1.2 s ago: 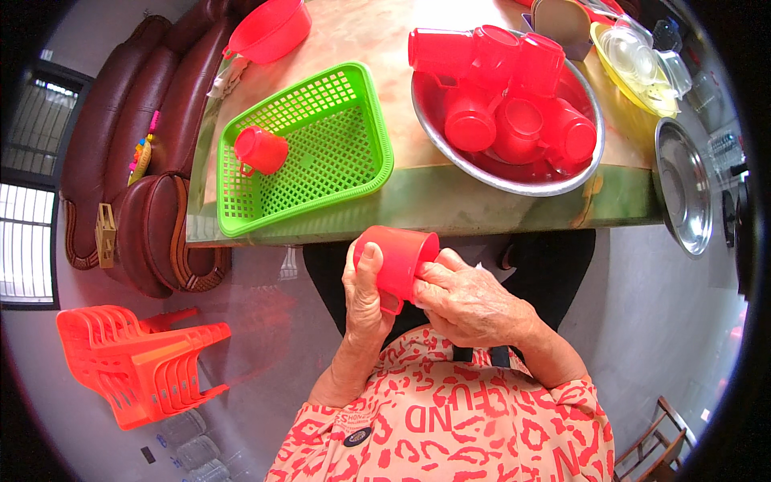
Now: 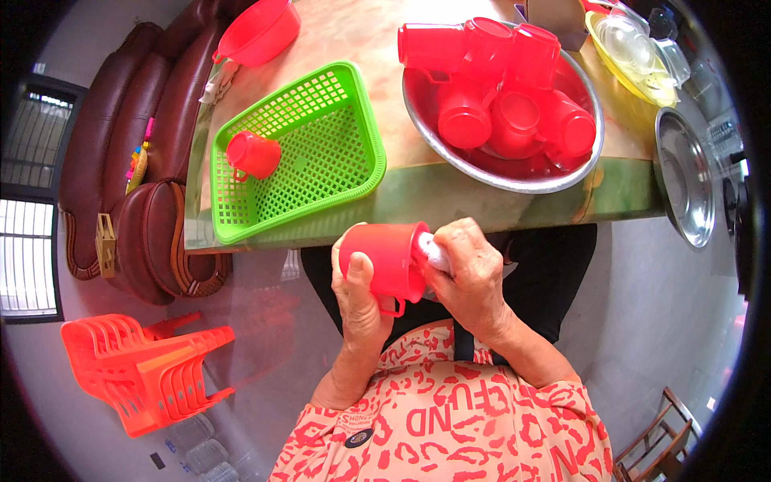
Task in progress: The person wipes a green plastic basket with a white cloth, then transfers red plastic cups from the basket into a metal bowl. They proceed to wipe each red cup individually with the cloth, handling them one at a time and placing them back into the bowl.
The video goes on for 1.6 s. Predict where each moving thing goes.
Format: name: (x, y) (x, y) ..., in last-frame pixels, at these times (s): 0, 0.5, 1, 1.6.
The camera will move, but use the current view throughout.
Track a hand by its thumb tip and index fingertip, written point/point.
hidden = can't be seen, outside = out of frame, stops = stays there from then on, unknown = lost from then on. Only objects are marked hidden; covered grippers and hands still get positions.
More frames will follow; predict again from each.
red plastic cup: (385, 260) (391, 262) (393, 257) (402, 266)
white cloth: (432, 252) (437, 247) (441, 272) (452, 292)
left hand: (355, 254)/(364, 228) (367, 255)/(370, 229) (379, 256)/(367, 227) (394, 294)/(356, 224)
right hand: (426, 256)/(436, 239) (432, 246)/(441, 232) (421, 272)/(440, 256) (424, 304)/(426, 278)

